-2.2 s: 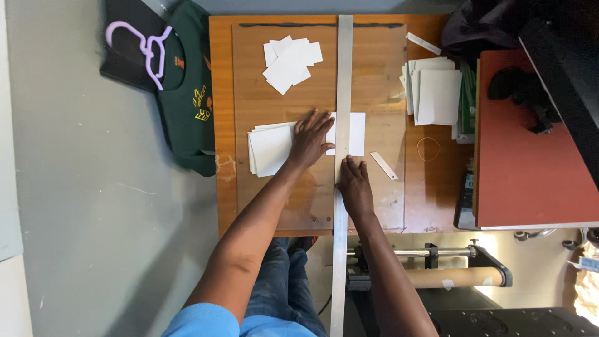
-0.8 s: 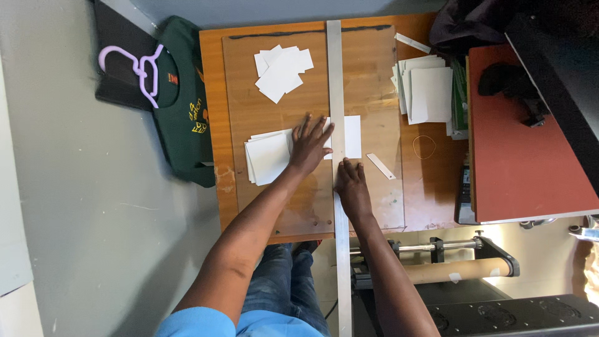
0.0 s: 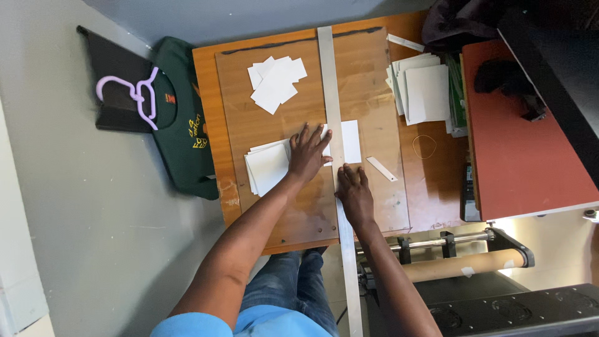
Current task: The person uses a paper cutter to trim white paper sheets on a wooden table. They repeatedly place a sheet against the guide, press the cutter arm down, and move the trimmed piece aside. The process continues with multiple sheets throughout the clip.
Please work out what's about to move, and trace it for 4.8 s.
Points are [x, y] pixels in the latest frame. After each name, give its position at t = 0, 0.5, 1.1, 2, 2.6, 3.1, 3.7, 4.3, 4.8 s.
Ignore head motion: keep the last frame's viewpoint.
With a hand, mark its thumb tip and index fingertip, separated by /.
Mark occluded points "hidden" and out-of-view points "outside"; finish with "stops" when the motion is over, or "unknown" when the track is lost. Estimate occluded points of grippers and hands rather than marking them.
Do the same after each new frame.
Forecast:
snap-off cutter blade: [381, 169] [381, 169] [375, 166] [344, 123] [342, 162] [346, 178] [382, 163] [380, 169] [380, 169]
white paper sheet: [340, 143] [341, 142] [340, 143] [332, 142] [343, 141] [331, 143] [326, 143] [315, 137] [305, 125]
left hand: [331, 158]/[330, 132] [338, 168]/[331, 133] [336, 172]/[330, 136] [341, 173]/[339, 130] [334, 150]/[338, 132] [339, 171]/[338, 132] [337, 171]/[334, 132] [324, 151]/[319, 126] [318, 144]/[316, 145]
right hand: [339, 193]/[340, 173] [337, 193]/[338, 170] [377, 165]/[381, 164] [343, 128]/[344, 120] [344, 160]/[343, 159] [347, 182]/[346, 175] [377, 170]/[385, 159] [340, 196]/[340, 177] [344, 197]/[340, 176]

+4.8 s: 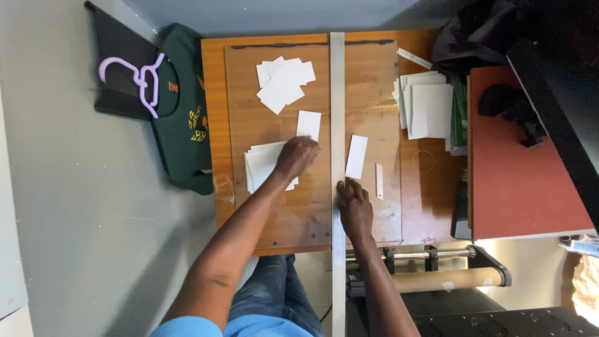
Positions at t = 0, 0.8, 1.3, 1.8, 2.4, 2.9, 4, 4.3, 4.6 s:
white paper sheet: [308, 129] [276, 103] stops
white paper strip: [357, 157] [357, 157] [359, 148] [275, 89] hidden hidden hidden hidden hidden
white paper sheet: [267, 168] [267, 168] [267, 168] [267, 168] [272, 169] [271, 167] [329, 158] [327, 157] [338, 155]
left hand: [320, 150]/[317, 151] [318, 131]/[311, 119] [359, 158]/[362, 139] [275, 110]/[268, 82] [270, 171]/[262, 150] [263, 150]/[259, 146] [328, 159]/[331, 140] [311, 163]/[319, 143] [324, 157]/[325, 139]
right hand: [341, 206]/[339, 184] [341, 206]/[340, 181] [339, 207]/[341, 182] [342, 208]/[341, 183] [341, 207]/[341, 180] [341, 206]/[341, 181] [331, 214]/[340, 181] stops

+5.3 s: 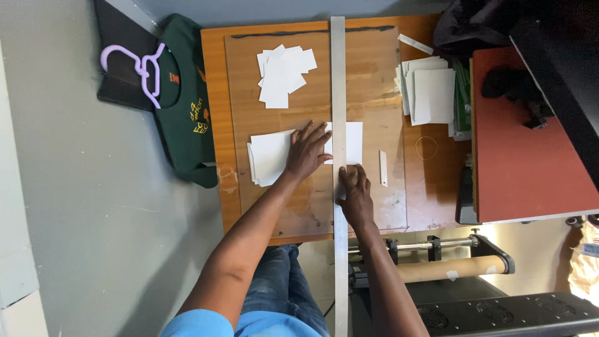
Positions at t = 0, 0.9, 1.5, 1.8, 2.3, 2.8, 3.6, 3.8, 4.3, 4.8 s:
snap-off cutter blade: [383, 168] [383, 168] [383, 168] [383, 168] [383, 168] [383, 168] [383, 162] [376, 164] [371, 140] [347, 128]
left hand: [332, 158]/[331, 133] [334, 156]/[329, 130] [335, 158]/[332, 130] [333, 157]/[331, 127] [330, 159]/[331, 129] [331, 160]/[334, 130] [338, 151]/[335, 138] [336, 145]/[336, 135] [338, 146]/[342, 127] [339, 145]/[343, 130]
right hand: [338, 203]/[343, 170] [339, 203]/[342, 169] [340, 203]/[342, 168] [340, 203]/[342, 169] [341, 203]/[342, 169] [342, 203]/[343, 169] [385, 170]/[385, 174] [384, 171]/[388, 175] [374, 153]/[379, 137] [344, 129]/[349, 116]

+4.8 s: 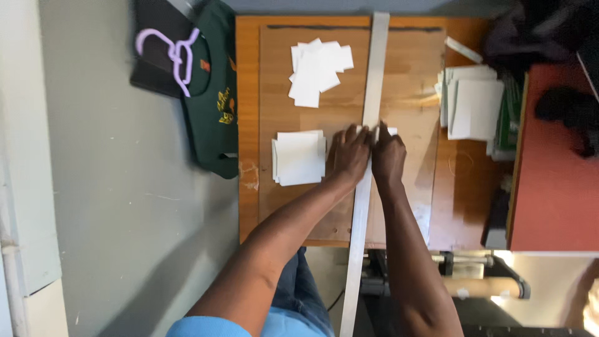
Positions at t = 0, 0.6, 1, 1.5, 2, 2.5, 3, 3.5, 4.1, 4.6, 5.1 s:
snap-off cutter blade: [377, 134] [373, 143] [371, 169] [369, 191] [416, 178] stops
white paper sheet: [373, 143] [374, 148] [375, 149] [358, 145] [359, 147] [356, 149] [355, 139] [352, 130] [382, 124] [389, 148] [386, 155]
left hand: [365, 151]/[371, 135] [367, 146]/[370, 134] [366, 153]/[370, 134] [361, 148]/[369, 133] [360, 175]/[368, 135] [361, 158]/[362, 125] [349, 159]/[352, 137] [348, 142]/[350, 121] [365, 139]/[365, 131] [389, 150]/[384, 126] [383, 153]/[395, 134]
right hand: [374, 134]/[381, 121] [377, 146]/[372, 130] [376, 177]/[372, 163] [369, 203]/[369, 187] [406, 183]/[427, 171] [359, 195]/[379, 173] stops

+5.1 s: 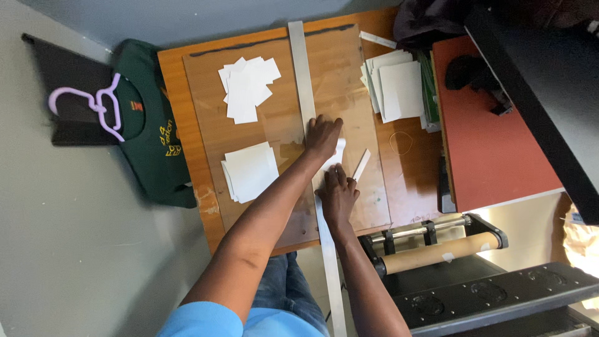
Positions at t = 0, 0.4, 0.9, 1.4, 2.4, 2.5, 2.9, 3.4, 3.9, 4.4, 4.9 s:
white paper sheet: [335, 150] [293, 115] [236, 85] [235, 88] [235, 88] hidden hidden hidden hidden hidden hidden
white paper strip: [334, 154] [292, 119] [235, 87] hidden hidden hidden hidden hidden hidden hidden hidden
white paper sheet: [251, 172] [251, 172] [251, 172] [253, 173] [301, 152] [302, 152] [314, 149] stops
left hand: [331, 148]/[337, 128] [300, 117]/[294, 89] [240, 95]/[224, 64] [251, 176]/[242, 152] [294, 155]/[291, 143] [294, 165]/[296, 147] [306, 164]/[308, 139] [307, 162]/[307, 131] [311, 166]/[307, 133] [310, 168]/[313, 142] [315, 173]/[311, 142]
right hand: [317, 194]/[332, 169] [317, 194]/[329, 165] [320, 194]/[327, 165] [318, 194]/[326, 170] [318, 193]/[322, 169] [318, 194]/[321, 169] [316, 194]/[318, 168] [315, 193]/[316, 168] [315, 194]/[318, 169] [315, 195]/[318, 169] [339, 173]/[344, 170]

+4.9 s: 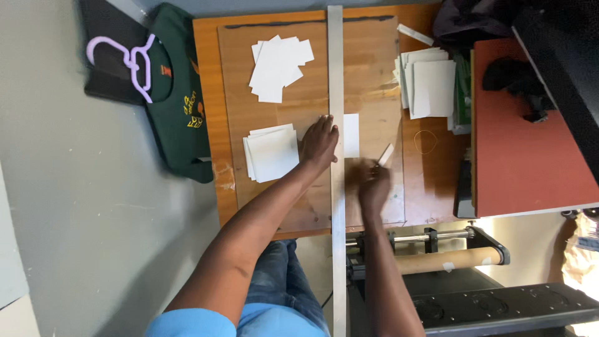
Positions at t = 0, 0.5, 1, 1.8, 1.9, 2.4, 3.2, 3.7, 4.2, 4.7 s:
snap-off cutter blade: [385, 157] [389, 155] [390, 136] [348, 135] [345, 144] [346, 176] [380, 165] stops
long metal ruler: [338, 171] [338, 169] [339, 167] [340, 167] [339, 167] [338, 171] [339, 168] [338, 163] [338, 164] [334, 155]
white paper strip: hidden hidden hidden hidden hidden hidden [353, 137] [351, 136] [370, 135] [302, 78]
left hand: [334, 161]/[335, 129] [333, 154]/[336, 131] [334, 164]/[337, 130] [346, 166]/[340, 128] [351, 165]/[340, 125] [335, 174]/[335, 129] [335, 165]/[336, 130] [346, 173]/[339, 128] [336, 175]/[336, 130] [333, 145]/[330, 137]
right hand: [362, 162]/[365, 160] [390, 161]/[394, 163] [389, 145]/[396, 138] [352, 140]/[348, 128] [348, 151]/[346, 142] [352, 188]/[349, 175] [352, 164]/[360, 151] [349, 141]/[355, 143] [374, 142]/[375, 141] [302, 93]/[304, 91]

